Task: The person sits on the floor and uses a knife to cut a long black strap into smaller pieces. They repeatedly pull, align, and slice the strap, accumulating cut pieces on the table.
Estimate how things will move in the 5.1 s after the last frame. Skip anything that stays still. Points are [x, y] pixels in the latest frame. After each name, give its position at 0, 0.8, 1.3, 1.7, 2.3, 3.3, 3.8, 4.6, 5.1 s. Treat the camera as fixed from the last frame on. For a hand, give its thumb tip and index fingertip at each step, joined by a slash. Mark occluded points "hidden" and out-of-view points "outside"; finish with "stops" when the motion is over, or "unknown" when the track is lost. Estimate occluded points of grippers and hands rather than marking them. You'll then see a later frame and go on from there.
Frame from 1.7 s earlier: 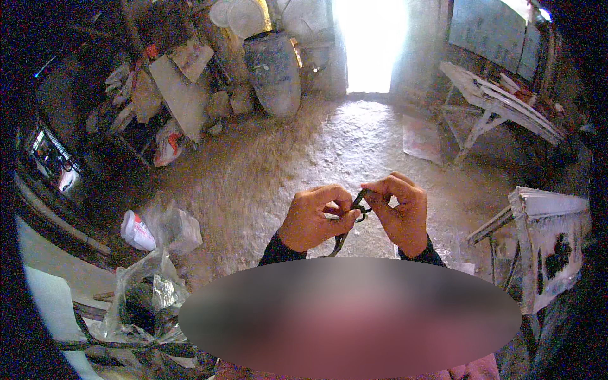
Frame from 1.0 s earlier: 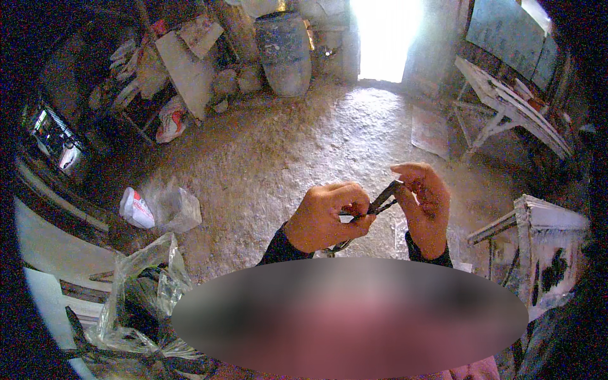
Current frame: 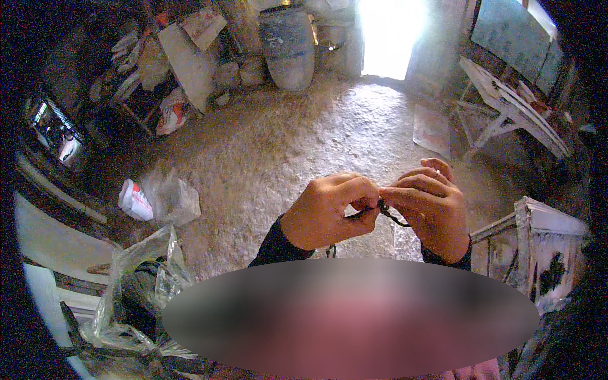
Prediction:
long black rubber strap: [386, 209] [382, 195] [404, 197] [368, 235] [393, 213] [358, 249] [396, 230] [398, 271] [359, 239]
left hand: [372, 211]/[369, 201] [364, 223]/[360, 216] [352, 227]/[347, 223] [353, 246]/[353, 236] [344, 246]/[342, 241] [345, 259]/[345, 251] [332, 253]/[327, 248] [327, 242]/[327, 230] [342, 240]/[343, 228]
right hand: [393, 201]/[385, 189] [410, 184]/[402, 174] [482, 147]/[477, 138] [379, 238]/[369, 221] [465, 176]/[461, 175] [359, 260]/[360, 236] [486, 192]/[480, 206] [518, 209]/[518, 202] [374, 245]/[388, 214]

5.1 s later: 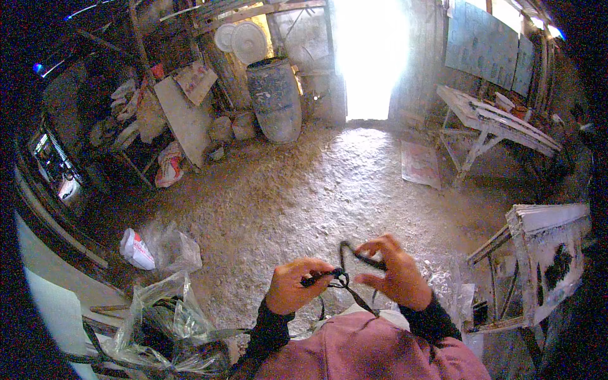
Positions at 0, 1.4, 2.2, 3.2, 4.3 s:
long black rubber strap: [344, 275] [343, 269] [358, 266] [381, 307] [386, 306]
left hand: [330, 278]/[329, 267] [331, 273]/[325, 269] [330, 278]/[329, 269] [378, 309]/[381, 302] [371, 307]/[377, 307]
right hand: [357, 279]/[366, 252] [351, 270]/[356, 259] [393, 259]/[398, 260] [392, 304]/[392, 303] [404, 304]/[399, 304]

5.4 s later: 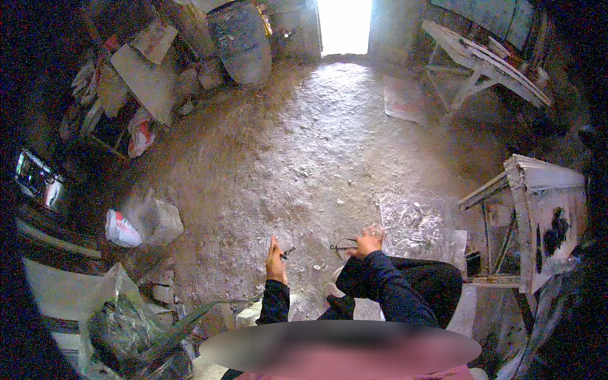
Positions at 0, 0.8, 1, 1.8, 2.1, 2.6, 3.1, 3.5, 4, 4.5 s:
long black rubber strap: [337, 248] [377, 261] [372, 246] [359, 285] [339, 265] [365, 258] [351, 261] [405, 218] [371, 232] [368, 237]
left hand: [275, 243]/[274, 238] [379, 253]/[371, 210] [342, 244]/[346, 226] [156, 204]/[156, 206] [191, 210]/[185, 207] [358, 262]/[357, 224] [283, 242]/[282, 233] [337, 242]/[337, 238] [352, 258]/[356, 246] [355, 265]/[357, 256]
right hand: [349, 249]/[356, 236] [372, 246]/[371, 241] [411, 255]/[412, 249] [543, 298]/[541, 298] [541, 262]/[533, 263] [385, 267]/[374, 267] [438, 293]/[433, 290] [497, 245]/[490, 223] [374, 247]/[374, 249] [365, 251]/[371, 249]

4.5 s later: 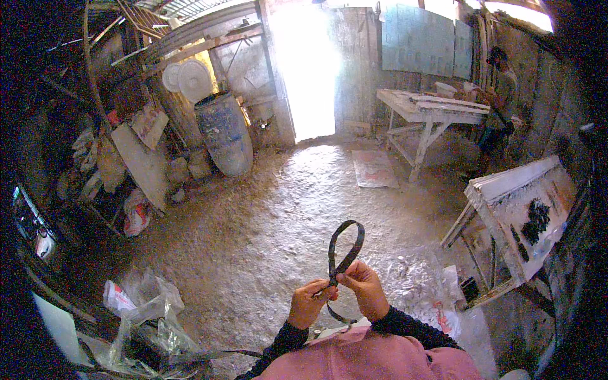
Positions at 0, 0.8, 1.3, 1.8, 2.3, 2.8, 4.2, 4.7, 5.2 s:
long black rubber strap: [340, 269] [365, 271] [370, 274] [374, 275] [346, 279] [346, 287] [297, 273] [297, 271] [376, 309]
left hand: [335, 291]/[336, 285] [338, 298]/[342, 293] [346, 299]/[345, 300] [351, 302]/[350, 302] [313, 279]/[312, 276] [312, 274]/[309, 269] [237, 258]/[240, 255] [208, 254]/[210, 250] [349, 292]/[343, 263]
right hand: [340, 278]/[344, 276] [399, 239]/[389, 235] [399, 241]/[396, 239] [400, 245]/[403, 244] [402, 286]/[403, 284] [350, 280]/[344, 274] [340, 283]/[341, 295] [367, 277]/[368, 284] [350, 281]/[354, 290]

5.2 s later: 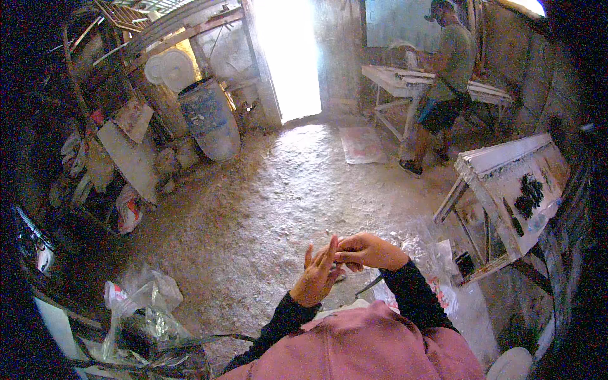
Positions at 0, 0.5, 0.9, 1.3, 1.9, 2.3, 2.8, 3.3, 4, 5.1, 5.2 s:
long black rubber strap: [366, 285] [338, 266] [320, 260] [279, 214] [272, 230] [264, 233] [279, 233] [291, 242] [345, 260] [329, 213] [323, 199]
left hand: [337, 267]/[329, 238] [322, 262]/[319, 237] [315, 231]/[318, 219] [260, 181]/[275, 178] [195, 179]/[201, 176] [184, 186]/[189, 180] [184, 202]/[190, 198] [196, 214]/[202, 211] [331, 268]/[320, 238] [219, 213]/[225, 210] [197, 192]/[203, 186]
right hand: [337, 256]/[342, 265] [334, 251]/[326, 255] [314, 224]/[320, 223] [280, 241]/[284, 197] [300, 248]/[300, 257] [310, 253]/[307, 263] [376, 252]/[368, 259] [402, 257]/[393, 260] [374, 252]/[370, 259] [516, 223]/[514, 213] [509, 225]/[505, 215]

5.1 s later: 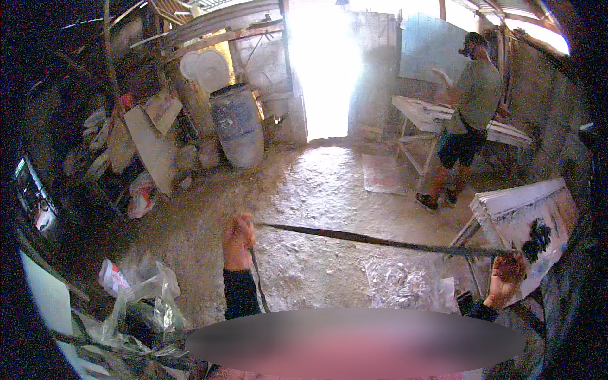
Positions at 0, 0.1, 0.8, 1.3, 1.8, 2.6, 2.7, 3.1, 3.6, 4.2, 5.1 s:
long black rubber strap: [351, 237] [348, 222] [296, 215] [272, 229] [313, 232] [322, 254] [318, 259] [313, 279] [358, 297] [347, 299] [346, 298]
left hand: [245, 220]/[249, 217] [227, 195]/[233, 191] [221, 102]/[211, 83] [169, 125]/[167, 112] [188, 180]/[184, 173] [184, 203]/[184, 203] [183, 210]/[184, 214] [243, 249]/[240, 250] [357, 297]/[356, 288] [350, 290]/[350, 286] [349, 291]/[352, 286]
right hand: [521, 265]/[520, 255] [514, 266]/[512, 257] [339, 283]/[331, 280] [337, 298]/[335, 304] [428, 266]/[430, 270] [432, 279]/[438, 274] [427, 283]/[433, 276] [394, 284]/[394, 279] [363, 297]/[362, 291] [359, 294]/[357, 286] [358, 290]/[360, 280]

